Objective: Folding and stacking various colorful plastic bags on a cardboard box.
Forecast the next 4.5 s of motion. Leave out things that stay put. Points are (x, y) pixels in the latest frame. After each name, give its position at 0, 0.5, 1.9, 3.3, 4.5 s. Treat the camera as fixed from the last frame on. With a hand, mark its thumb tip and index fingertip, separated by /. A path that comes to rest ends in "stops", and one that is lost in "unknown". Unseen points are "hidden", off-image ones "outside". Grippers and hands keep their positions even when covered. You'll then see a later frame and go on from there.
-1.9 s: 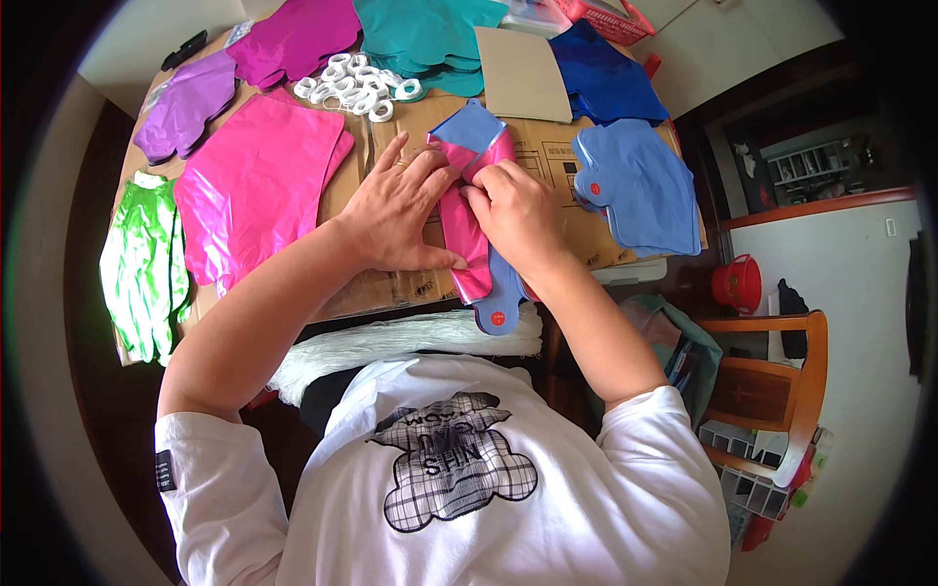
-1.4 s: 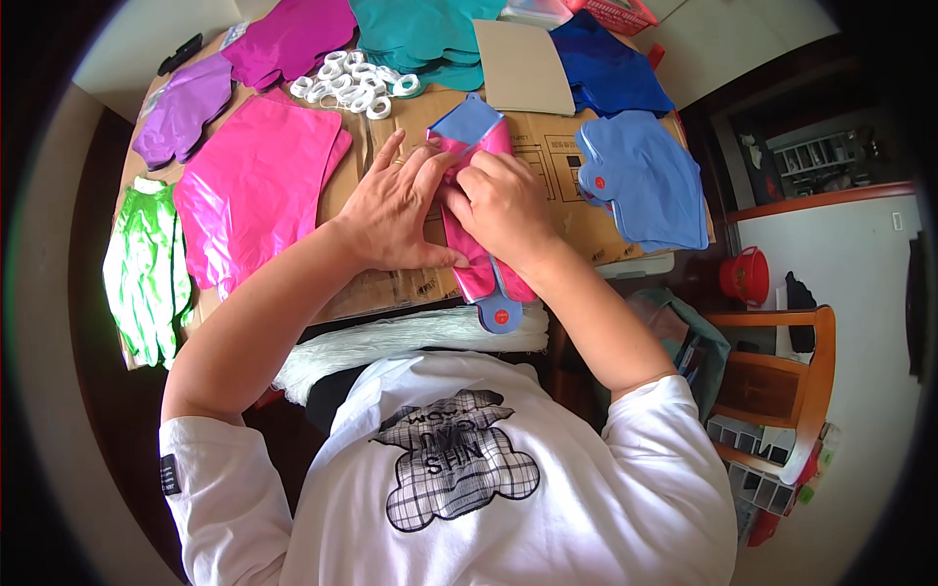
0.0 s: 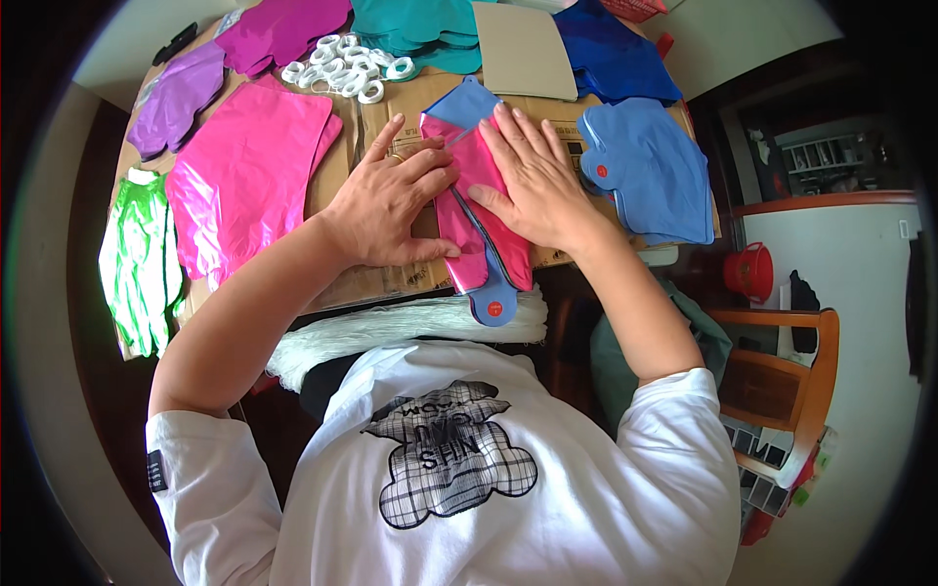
bundle of pink and blue foil balloons: (473, 198) (479, 199) (483, 199) (479, 182) (496, 217)
left hand: (455, 246)/(455, 168) (454, 248)/(455, 169) (456, 246)/(454, 168) (453, 185)/(474, 170) (455, 191)/(474, 183)
right hand: (471, 191)/(490, 117) (482, 272)/(502, 190) (506, 168)/(517, 168) (494, 173)/(485, 159) (538, 201)/(517, 204)

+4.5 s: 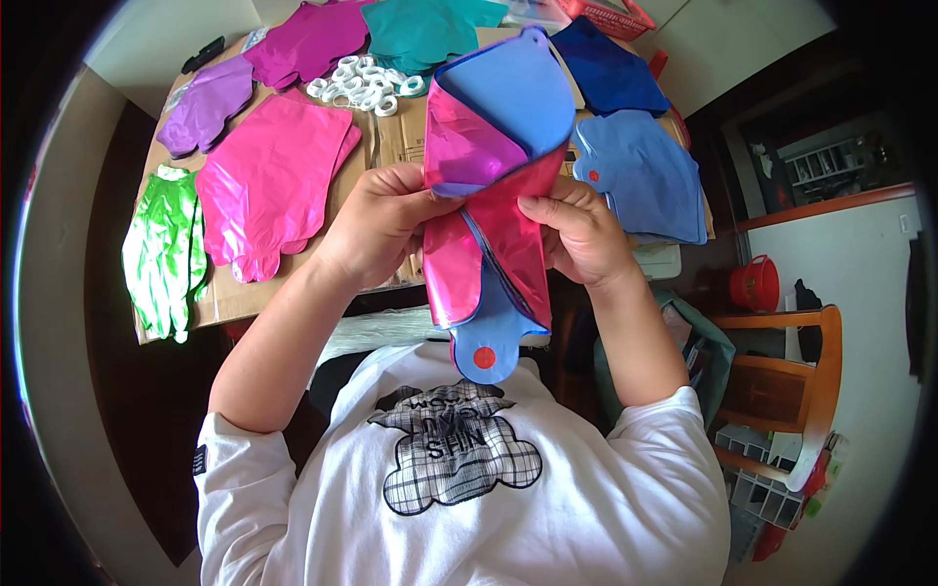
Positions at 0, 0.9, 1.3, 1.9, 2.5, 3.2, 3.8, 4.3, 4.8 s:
bundle of pink and blue foil balloons: (492, 205) (486, 251) (489, 241) (484, 245) (481, 258) (470, 285) (476, 269) (472, 267) (474, 293)
left hand: (458, 183)/(473, 176) (477, 217)/(498, 211) (480, 252)/(489, 236) (470, 267)/(485, 241) (466, 282)/(469, 278) (472, 303)/(476, 295) (462, 288)/(470, 284) (442, 255)/(446, 254) (416, 246)/(443, 242)
right hand: (528, 190)/(510, 194) (546, 200)/(516, 210) (534, 175)/(502, 163) (513, 173)/(498, 184) (489, 199)/(492, 196) (469, 291)/(433, 227) (518, 286)/(502, 265) (518, 256)/(510, 264) (528, 250)/(505, 244)

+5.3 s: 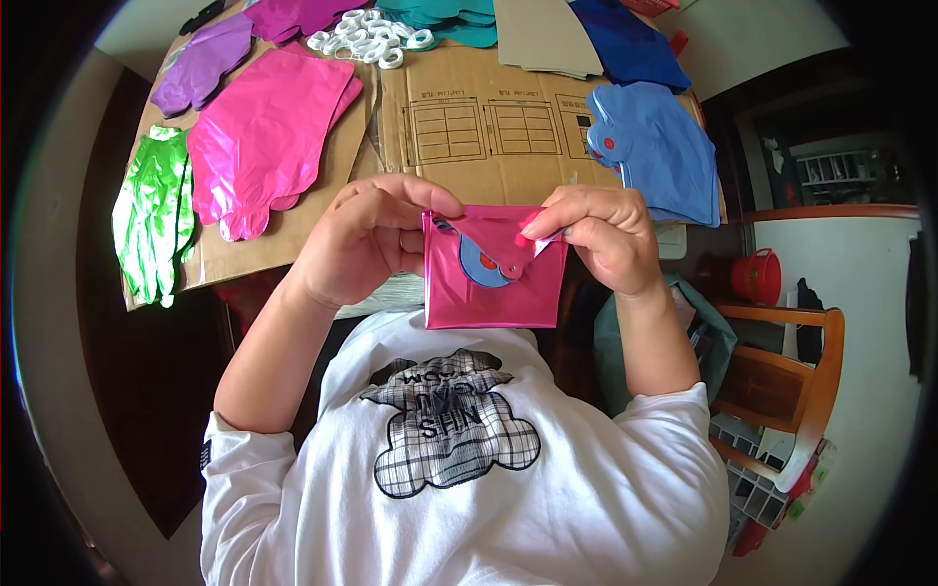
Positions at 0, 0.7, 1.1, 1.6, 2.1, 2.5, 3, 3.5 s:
bundle of pink and blue foil balloons: (492, 270) (498, 246) (489, 199) (484, 210) (477, 208) (463, 213) (458, 229) (525, 190)
left hand: (417, 194)/(448, 192) (464, 187)/(471, 193) (448, 223)/(470, 236) (450, 229)/(473, 238) (452, 233)/(473, 234) (458, 244)/(475, 239) (450, 239)/(468, 234) (490, 220)/(509, 211)
right hand: (570, 233)/(533, 233) (537, 232)/(528, 186) (505, 236)/(497, 241) (502, 249)/(501, 251) (499, 240)/(498, 245) (466, 278)/(415, 222) (455, 280)/(412, 211) (546, 223)/(535, 212)

